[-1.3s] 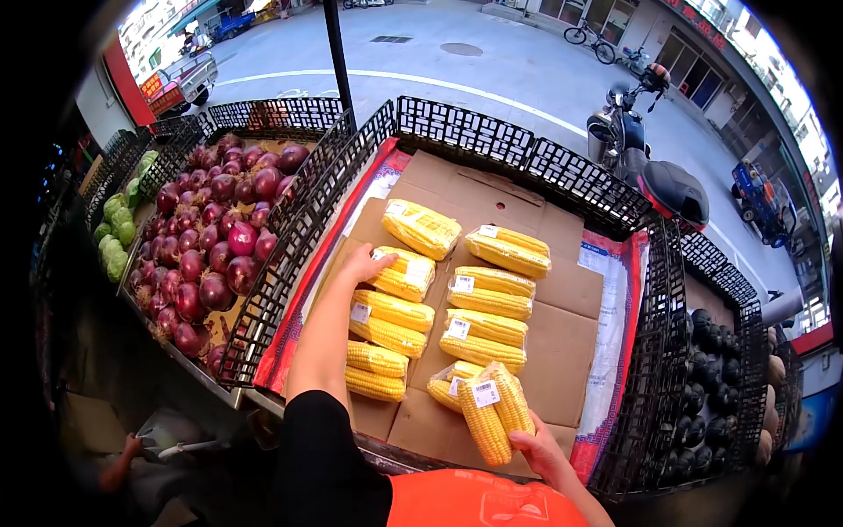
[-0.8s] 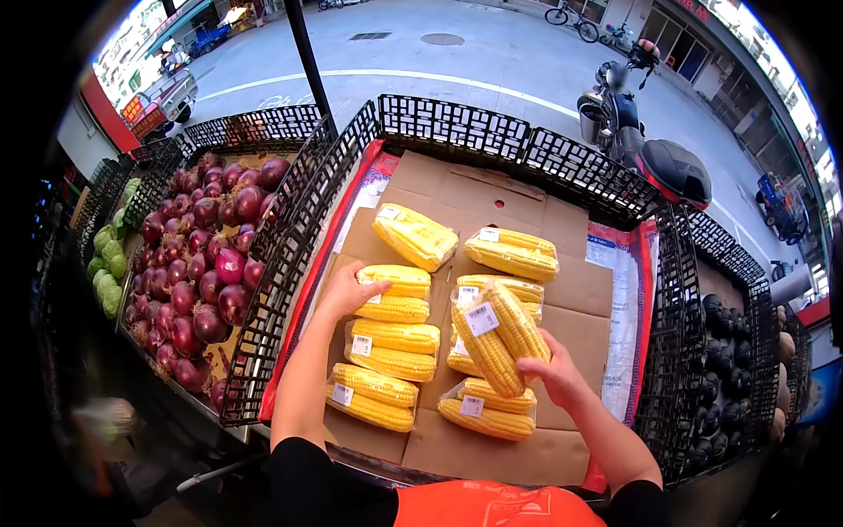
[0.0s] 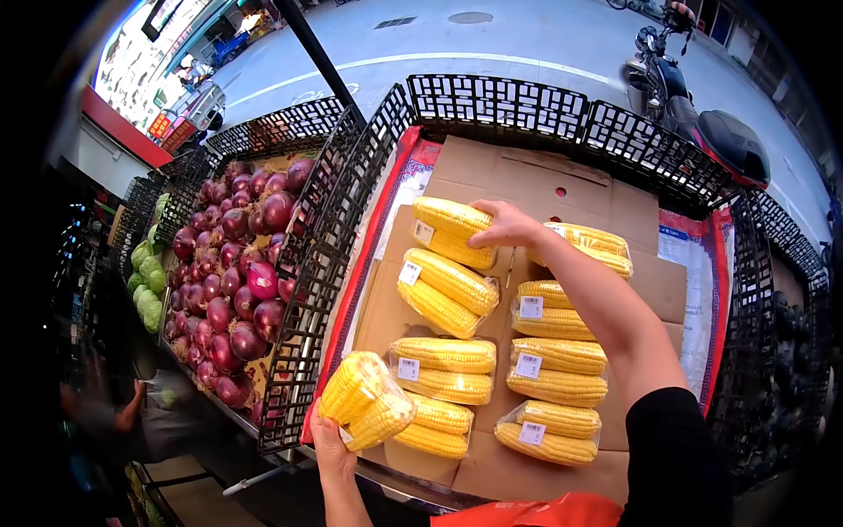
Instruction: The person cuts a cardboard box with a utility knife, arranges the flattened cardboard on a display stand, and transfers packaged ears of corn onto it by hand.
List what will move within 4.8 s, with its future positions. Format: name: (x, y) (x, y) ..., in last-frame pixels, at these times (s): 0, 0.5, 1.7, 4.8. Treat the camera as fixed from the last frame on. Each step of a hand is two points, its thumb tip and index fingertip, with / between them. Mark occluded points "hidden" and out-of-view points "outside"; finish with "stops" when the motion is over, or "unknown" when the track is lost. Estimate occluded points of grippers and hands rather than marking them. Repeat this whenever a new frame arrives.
wrapped pack of yellow corn: (366, 399) (374, 294) (582, 390) (595, 417)
wrapped pack of yellow corn: (454, 232) (460, 246) stops
left hand: (325, 422)/(337, 390) (320, 307)/(336, 285) (559, 379)/(550, 367) unknown
right hand: (474, 243)/(467, 213) (484, 265)/(474, 224) (625, 435)/(627, 417) unknown

